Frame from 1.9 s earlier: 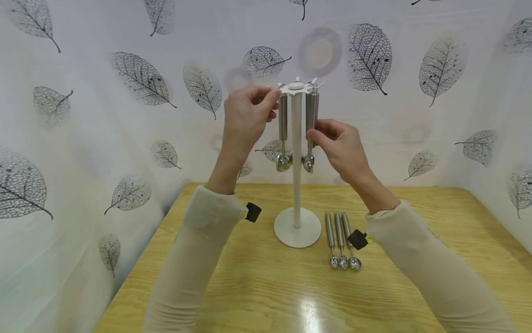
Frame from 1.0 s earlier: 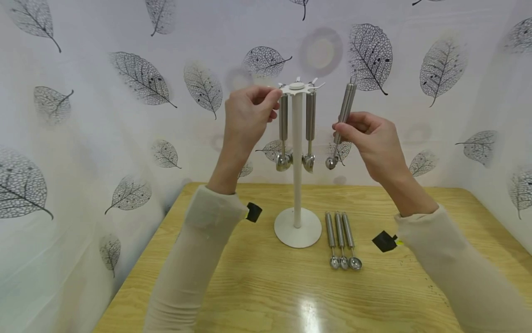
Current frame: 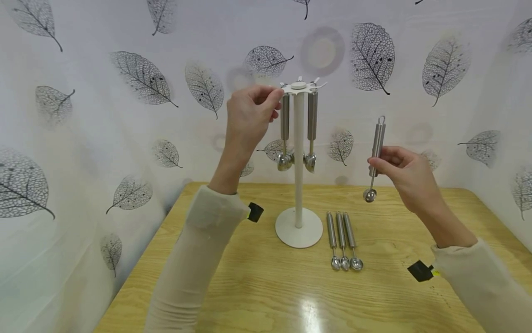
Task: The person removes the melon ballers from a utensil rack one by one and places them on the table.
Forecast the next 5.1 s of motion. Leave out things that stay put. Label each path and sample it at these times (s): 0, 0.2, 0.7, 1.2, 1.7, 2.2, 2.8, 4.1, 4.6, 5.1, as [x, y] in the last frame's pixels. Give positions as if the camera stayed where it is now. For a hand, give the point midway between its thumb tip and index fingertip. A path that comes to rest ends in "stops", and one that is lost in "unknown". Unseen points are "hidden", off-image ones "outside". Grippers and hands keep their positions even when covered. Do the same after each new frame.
small steel melon baller: [376, 160] [375, 172] [374, 202] [370, 222] [366, 235] [366, 240] stops
left hand: [282, 92] [282, 92] [283, 92] [283, 92] [283, 92] [283, 92] [283, 92] [283, 91] [288, 84] [301, 94]
right hand: [369, 158] [370, 170] [372, 196] [365, 216] [362, 228] [363, 233] [362, 235] [365, 220] [365, 196] [354, 173]

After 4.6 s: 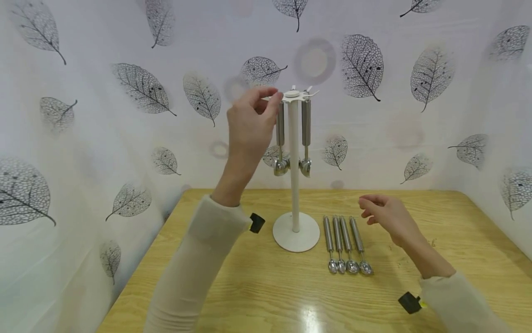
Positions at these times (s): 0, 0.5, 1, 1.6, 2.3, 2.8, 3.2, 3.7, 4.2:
large steel melon baller: [306, 137] [306, 137] [306, 137] [306, 137] [299, 140] [308, 141] [318, 142] [343, 154] [362, 171]
white rotating utensil rack: [295, 171] [295, 172] [289, 171] [285, 170] stops
left hand: [281, 93] [294, 102] [279, 99] [266, 98] stops
right hand: [360, 200] [348, 177] [328, 155] [312, 137] [298, 134] [304, 134] [316, 134] [339, 146] [360, 164]

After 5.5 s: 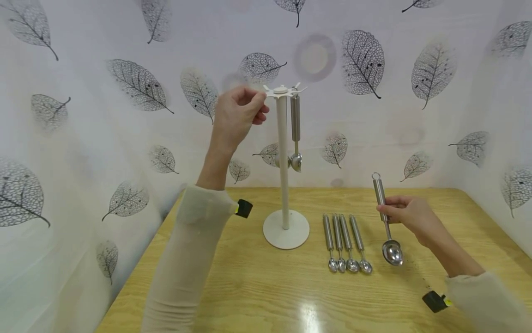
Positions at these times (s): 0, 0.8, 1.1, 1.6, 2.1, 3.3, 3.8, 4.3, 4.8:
large steel melon baller: [385, 218] [379, 236] [378, 239] [377, 241] [376, 242] stops
right hand: [379, 206] [375, 224] [375, 226] [373, 231] [372, 233] [367, 210] [342, 174] [318, 151] [302, 134]

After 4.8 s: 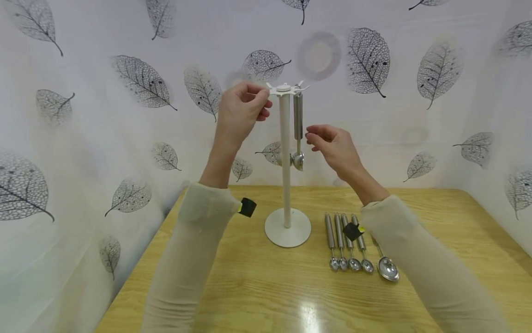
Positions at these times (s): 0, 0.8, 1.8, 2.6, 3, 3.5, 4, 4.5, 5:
large steel melon baller: [298, 131] [298, 134] [326, 124] [366, 160] [381, 178] [393, 194] [402, 209] [401, 231] [398, 235]
right hand: [306, 132] [297, 125] [321, 118] [361, 150] [375, 167] [387, 182] [395, 196] [394, 220] [396, 224]

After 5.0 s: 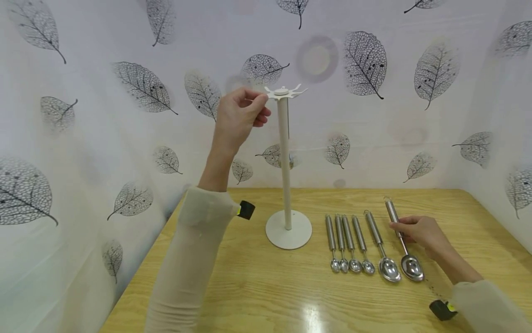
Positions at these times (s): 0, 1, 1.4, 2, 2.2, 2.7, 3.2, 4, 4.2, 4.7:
right hand: [396, 225] [391, 231] [390, 235] [388, 219] [372, 204] [324, 161] [296, 136] [284, 130] [284, 132] [287, 128]

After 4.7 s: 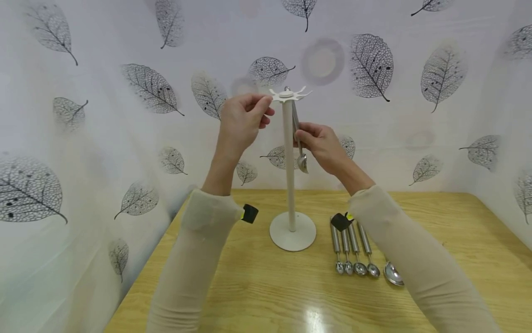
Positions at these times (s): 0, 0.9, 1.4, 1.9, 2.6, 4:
large steel melon baller: [298, 132] [331, 142] [366, 167] [397, 185] [425, 220] [424, 247]
right hand: [292, 130] [327, 139] [362, 163] [394, 182] [416, 215] [419, 241]

